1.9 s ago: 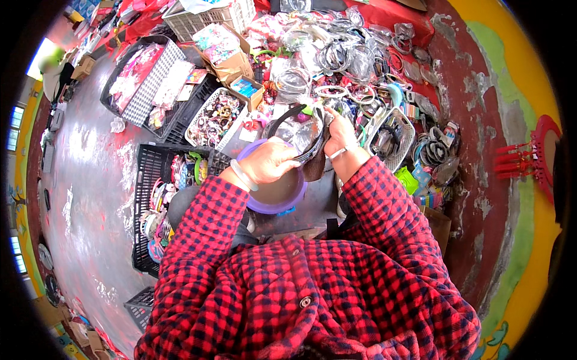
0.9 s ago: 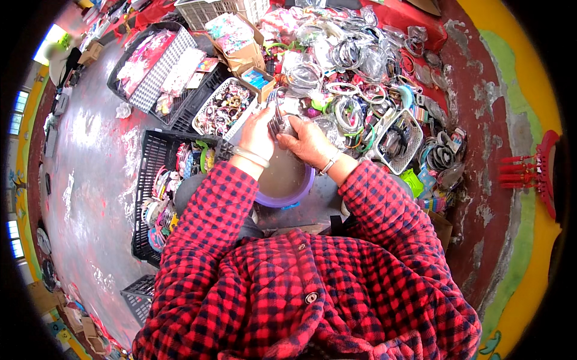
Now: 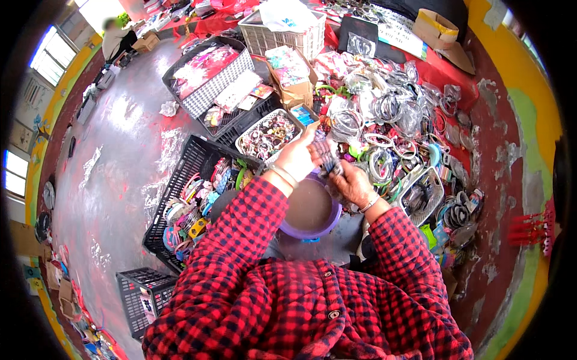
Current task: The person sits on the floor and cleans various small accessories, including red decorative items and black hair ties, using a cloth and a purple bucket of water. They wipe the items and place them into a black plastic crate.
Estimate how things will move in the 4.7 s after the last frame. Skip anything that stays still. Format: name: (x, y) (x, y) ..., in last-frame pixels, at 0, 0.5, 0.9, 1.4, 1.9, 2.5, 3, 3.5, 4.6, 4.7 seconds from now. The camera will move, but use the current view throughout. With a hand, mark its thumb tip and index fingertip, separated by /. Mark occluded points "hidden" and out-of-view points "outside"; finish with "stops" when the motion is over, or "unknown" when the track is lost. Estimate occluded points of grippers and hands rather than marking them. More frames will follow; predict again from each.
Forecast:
bunch of black headbands: (325, 153) (317, 151) (291, 116) (321, 136) (340, 166) (352, 168) (339, 146) (341, 167) (336, 184) (337, 184)
grey-brown cleaning cloth: (334, 173) (333, 177) (327, 196) (359, 169) (350, 159) (373, 157) (373, 165) (362, 148) (357, 203) (360, 204)
left hand: (308, 131)/(321, 135) (306, 130)/(320, 137) (258, 107)/(273, 108) (323, 147)/(330, 135) (341, 186)/(349, 179) (337, 191)/(349, 181) (331, 154)/(333, 156) (335, 172)/(339, 169) (331, 192)/(335, 189) (329, 192)/(333, 189)
right hand: (332, 176)/(337, 169) (327, 184)/(329, 178) (326, 200)/(328, 194) (371, 157)/(364, 146) (353, 165)/(353, 152) (374, 153)/(373, 145) (378, 148)/(377, 139) (367, 163)/(370, 147) (349, 179)/(353, 179) (351, 178)/(353, 178)

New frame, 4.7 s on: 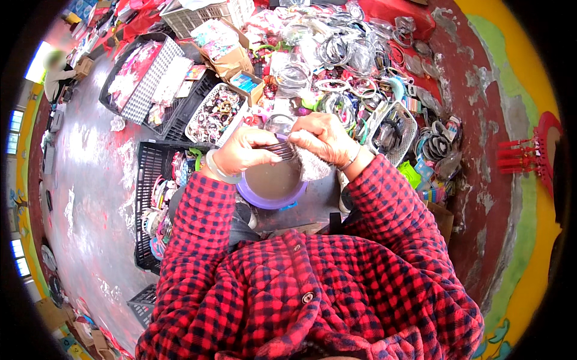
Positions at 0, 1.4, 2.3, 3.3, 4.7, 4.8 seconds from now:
bunch of black headbands: (280, 149) (276, 150) (289, 156) (295, 172) (293, 137) (282, 115)
grey-brown cleaning cloth: (312, 165) (306, 167) (316, 125) (304, 179) (314, 156) (302, 138)
left hand: (274, 160)/(278, 156) (279, 158)/(275, 160) (272, 161)/(269, 162) (280, 175)/(274, 177) (261, 142)/(263, 145) (247, 127)/(256, 129)
right hand: (291, 139)/(296, 138) (292, 139)/(302, 143) (328, 95)/(322, 100) (289, 154)/(280, 148) (317, 114)/(309, 113) (311, 114)/(305, 114)

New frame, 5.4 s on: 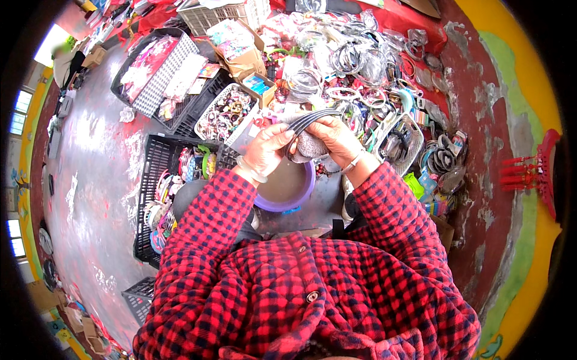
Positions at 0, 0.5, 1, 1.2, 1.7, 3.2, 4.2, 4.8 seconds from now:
bunch of black headbands: (307, 121) (268, 102) (147, 141) (154, 167) (172, 155) (185, 160) stops
grey-brown cleaning cloth: (310, 145) (311, 142) (315, 149) (312, 158) (309, 161) (300, 165) (313, 184) (332, 164)
left hand: (287, 132)/(293, 132) (266, 109)/(272, 107) (156, 138)/(156, 130) (160, 162)/(159, 153) (173, 154)/(173, 149) (186, 158)/(190, 152) (159, 157)/(164, 158) (284, 115)/(291, 118)
right hand: (309, 124)/(298, 119) (311, 132)/(308, 126) (314, 138)/(312, 133) (312, 144)/(309, 141) (307, 152)/(305, 149) (299, 159)/(295, 156) (300, 176)/(312, 175) (340, 165)/(340, 165)

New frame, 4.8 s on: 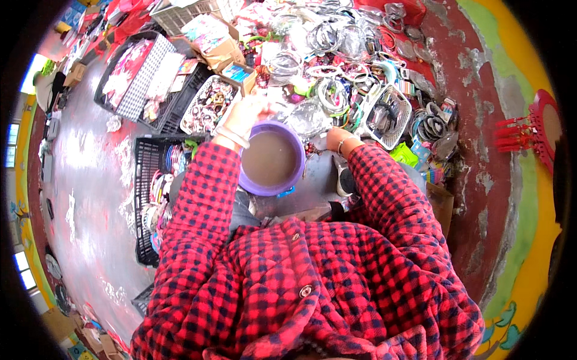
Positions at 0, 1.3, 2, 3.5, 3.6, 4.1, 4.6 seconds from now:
grey-brown cleaning cloth: (320, 141) (346, 93) (295, 127) (290, 88) (298, 86) (300, 80) (287, 103)
bunch of white headbands: (332, 94) (327, 60) (267, 80) (260, 80) (256, 82) (268, 77) (271, 79)
left hand: (262, 97)/(269, 98) (267, 93)/(272, 101) (247, 85)/(255, 82) (268, 98)/(268, 87) (268, 98)/(268, 86) (274, 99)/(282, 91) (282, 107)/(284, 100)
right hand: (328, 142)/(329, 141) (341, 71)/(337, 72) (289, 114)/(282, 105) (309, 85)/(308, 81) (319, 75)/(318, 71) (315, 80)/(312, 68) (292, 93)/(285, 91)

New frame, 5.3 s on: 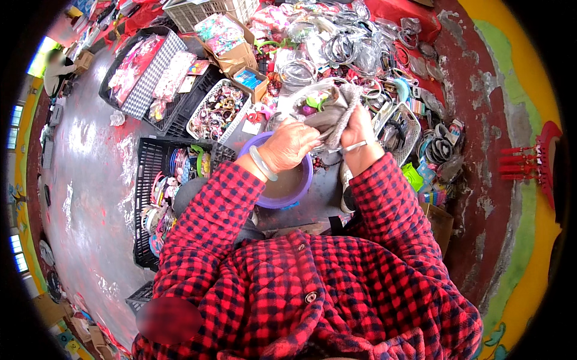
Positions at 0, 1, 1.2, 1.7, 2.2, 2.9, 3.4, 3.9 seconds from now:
grey-brown cleaning cloth: (334, 113) (328, 111) (341, 109) (317, 118) (336, 109) (315, 113) (332, 106) (312, 107)
bunch of white headbands: (305, 97) (301, 95) (313, 98) (295, 99) (310, 87) (293, 96) (308, 85) (298, 91)
left hand: (317, 143)/(315, 141) (315, 145)/(317, 138) (311, 140)/(311, 130) (308, 132)/(310, 130) (305, 132)/(305, 123) (305, 128)/(305, 127) (306, 128)/(307, 121) (298, 122)/(302, 120)
right hand: (342, 91)/(331, 89) (344, 88)/(332, 85) (355, 81)/(344, 79) (327, 99)/(315, 95) (348, 83)/(334, 82) (320, 98)/(309, 95) (348, 83)/(335, 80) (317, 104)/(307, 97)

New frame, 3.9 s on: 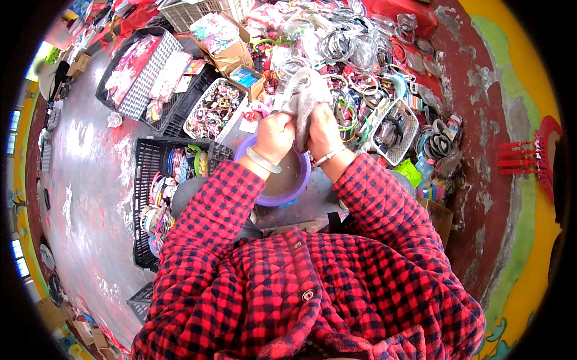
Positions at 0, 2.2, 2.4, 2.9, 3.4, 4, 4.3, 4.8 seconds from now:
grey-brown cleaning cloth: (307, 103) (287, 130) (319, 118) (311, 98) (320, 110) (308, 112) (320, 118) (314, 121)
bunch of white headbands: (292, 88) (275, 90) (246, 92) (286, 91) (303, 125) (299, 135) (298, 124) (299, 130)
left hand: (293, 119)/(297, 117) (246, 86)/(252, 98) (210, 80)/(214, 89) (296, 125)/(303, 114) (300, 141)/(303, 142) (295, 147)/(301, 144) (284, 141)/(288, 141) (291, 142)/(295, 145)
right hand: (312, 101)/(302, 94) (293, 143)/(301, 140) (324, 119)/(328, 117) (306, 113)/(297, 97) (319, 96)/(309, 102) (310, 115)/(306, 115) (319, 105)/(307, 98) (320, 104)/(315, 115)

